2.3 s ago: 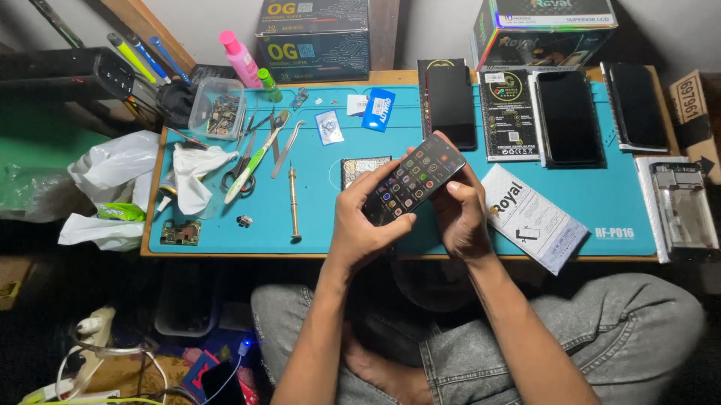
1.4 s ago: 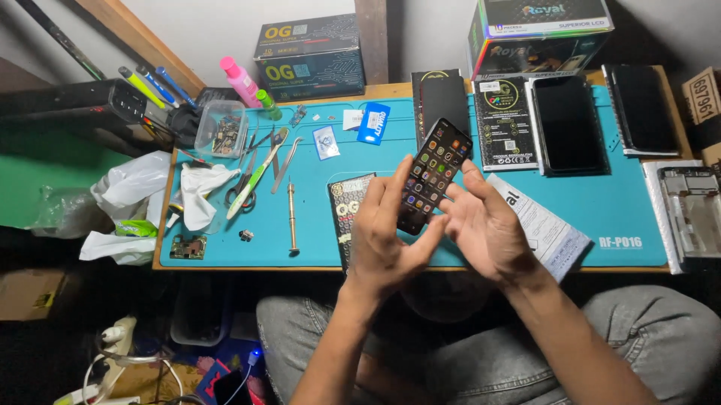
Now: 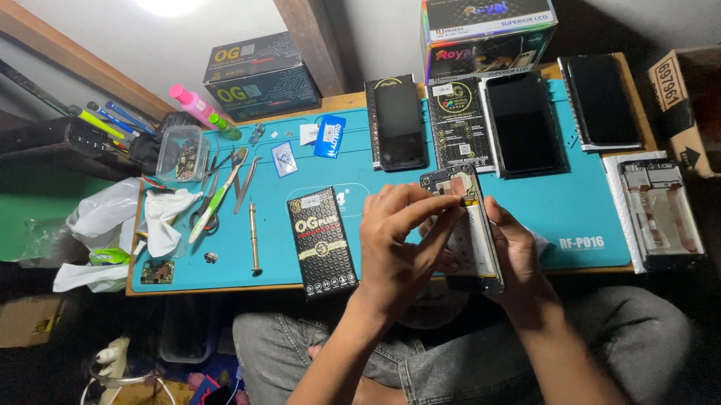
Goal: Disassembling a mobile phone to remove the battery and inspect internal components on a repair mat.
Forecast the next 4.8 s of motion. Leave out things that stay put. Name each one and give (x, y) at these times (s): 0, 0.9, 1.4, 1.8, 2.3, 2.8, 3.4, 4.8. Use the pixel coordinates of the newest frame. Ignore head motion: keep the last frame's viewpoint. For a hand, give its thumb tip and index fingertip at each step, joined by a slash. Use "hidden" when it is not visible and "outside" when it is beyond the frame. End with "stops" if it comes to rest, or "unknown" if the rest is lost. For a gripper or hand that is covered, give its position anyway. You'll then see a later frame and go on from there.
black smartphone with open back: (463, 230) (441, 232) (412, 236) (421, 245) (391, 249) (407, 246) (420, 255) (392, 237)
silver phone battery with yellow edges: (470, 240) (448, 237) (431, 239) (445, 248) (416, 245) (357, 237) (328, 229) (328, 229)
left hand: (458, 207)/(457, 204) (419, 214)/(414, 199) (250, 241)/(237, 222) (242, 240)/(243, 220) (360, 264)/(350, 259) (321, 257)/(308, 229) (405, 272)/(412, 257) (384, 256)/(387, 240)
right hand: (489, 194)/(449, 197) (456, 190)/(411, 193) (412, 222)/(384, 212) (422, 232)/(397, 220) (414, 228)/(367, 216) (429, 226)/(392, 215) (443, 229)/(406, 222) (552, 246)/(515, 206)

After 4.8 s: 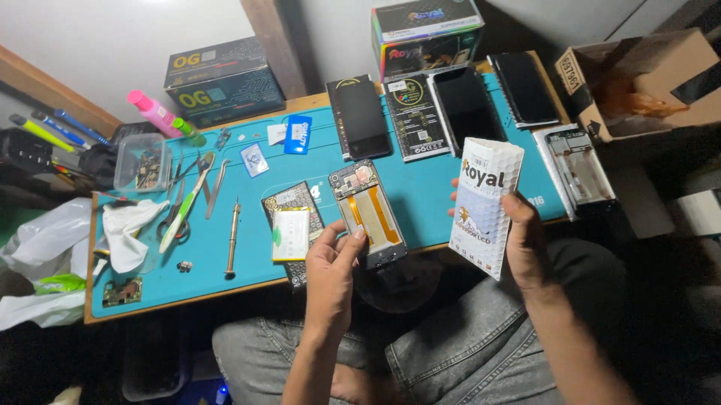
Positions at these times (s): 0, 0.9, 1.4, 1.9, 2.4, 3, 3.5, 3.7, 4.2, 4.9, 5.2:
black smartphone with open back: (367, 214) hidden hidden (398, 170) (433, 193) (407, 191) (471, 232) (454, 185) (386, 187) stops
small brass precision screwdriver: (233, 239) (233, 239) (233, 239) (233, 239) (233, 239) (231, 216) (207, 224) (210, 218) (330, 196) (368, 183) (365, 179)
white Royal LCD bubble pouch: (484, 206) outside outside outside hidden hidden hidden hidden hidden hidden hidden
right hand: (503, 197)/(469, 175) outside outside outside (461, 169)/(426, 166) (422, 159)/(386, 166) (485, 205)/(453, 200) (472, 162)/(429, 161) (392, 158)/(363, 174) (395, 173)/(372, 176) (392, 173)/(370, 176)

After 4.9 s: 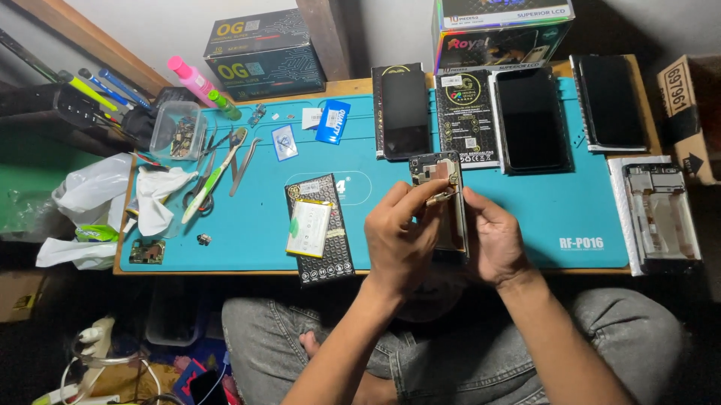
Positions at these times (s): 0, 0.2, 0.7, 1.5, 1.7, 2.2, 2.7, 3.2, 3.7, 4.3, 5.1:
black smartphone with open back: (444, 207) (446, 209) (442, 208) (442, 211) (441, 213) (453, 206) (453, 211) (462, 216) (465, 223) stops
small brass precision screwdriver: (431, 201) (428, 196) (404, 192) (409, 199) (406, 193) (403, 198) (407, 206) (408, 206) (407, 220) (416, 212) (407, 220)
left hand: (440, 198)/(445, 186) (445, 191)/(443, 182) (418, 191)/(415, 184) (416, 197)/(422, 188) (417, 196)/(419, 187) (412, 199)/(414, 181) (422, 196)/(427, 187) (418, 198)/(426, 197) (419, 210)/(420, 198) (417, 210)/(416, 211) (419, 212)/(414, 207)
right hand: (462, 189)/(434, 188) (460, 191)/(432, 188) (455, 192)/(439, 190) (457, 193)/(436, 191) (452, 193)/(431, 192) (469, 184)/(431, 189) (465, 192)/(432, 193) (473, 198)/(441, 176) (473, 206)/(439, 179) stops

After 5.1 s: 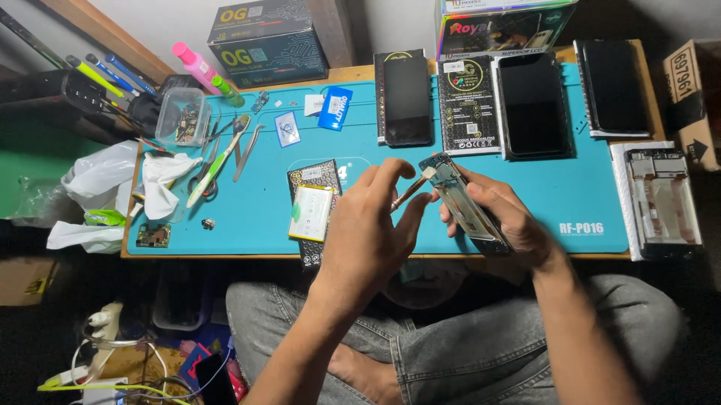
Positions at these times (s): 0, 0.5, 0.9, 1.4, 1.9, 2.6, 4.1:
black smartphone with open back: (465, 204) (475, 186) (470, 185) (468, 186) (467, 191) (465, 198) (468, 188)
small brass precision screwdriver: (406, 195) (397, 192) (374, 216) (394, 184) (404, 178) (405, 181) (393, 184)
left hand: (419, 192)/(414, 187) (400, 202)/(405, 158) (382, 208)/(379, 214) (400, 181)/(404, 174) (415, 174)/(419, 166) (414, 187)/(410, 181) (394, 195)/(401, 163)
right hand: (469, 184)/(435, 158) (489, 161)/(442, 165) (491, 154)/(440, 169) (485, 158)/(432, 163) (480, 172)/(440, 168) (475, 175)/(437, 157) (481, 164)/(437, 155)

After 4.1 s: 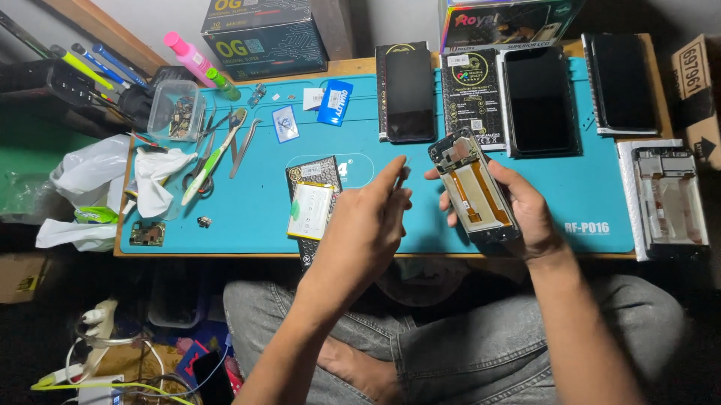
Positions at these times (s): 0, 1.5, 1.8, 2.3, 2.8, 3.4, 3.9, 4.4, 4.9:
black smartphone with open back: (474, 188) (468, 200) (471, 193) (471, 194) (474, 189) (473, 195) (469, 201) stops
small brass precision screwdriver: (398, 185) (406, 185) (394, 181) (370, 207) (397, 184) (409, 180) (408, 184) (412, 182) (400, 191)
left hand: (399, 195)/(406, 163) (422, 186)/(415, 176) (396, 194)/(398, 161) (373, 207)/(370, 213) (404, 181)/(408, 174) (411, 185)/(420, 174) (411, 185)/(403, 195) (414, 187)/(408, 193) (418, 193)/(405, 185)
right hand: (489, 164)/(442, 153) (480, 177)/(437, 159) (485, 169)/(438, 155) (487, 171)/(437, 156) (494, 163)/(435, 159) (494, 172)/(441, 163) (482, 180)/(433, 162) stops

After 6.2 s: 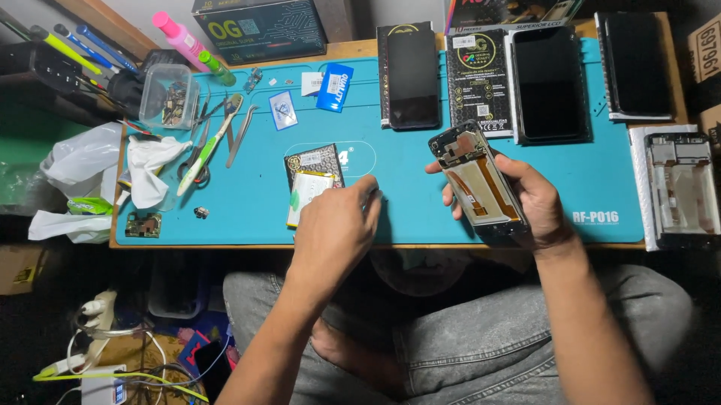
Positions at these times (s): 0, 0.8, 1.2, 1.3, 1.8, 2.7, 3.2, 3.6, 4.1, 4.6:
small brass precision screwdriver: (367, 200) (403, 171) (408, 163) (408, 165) (406, 168) (401, 177) (403, 170) (395, 176) (369, 204) (381, 178)
left hand: (373, 198)/(371, 201) (412, 171)/(415, 162) (405, 174)/(414, 161) (403, 176)/(413, 160) (409, 176)/(406, 174) (410, 177)/(403, 171) (414, 172)/(401, 175) (395, 188)/(398, 160) (378, 201)/(371, 210) (384, 180)/(389, 170)
right hand: (498, 156)/(443, 145) (502, 161)/(442, 147) (497, 166)/(445, 143) (494, 169)/(443, 144) (491, 172)/(437, 150) (491, 170)/(439, 150) (490, 168)/(437, 151) (496, 163)/(443, 147) (497, 157)/(444, 145) (501, 153)/(440, 148)

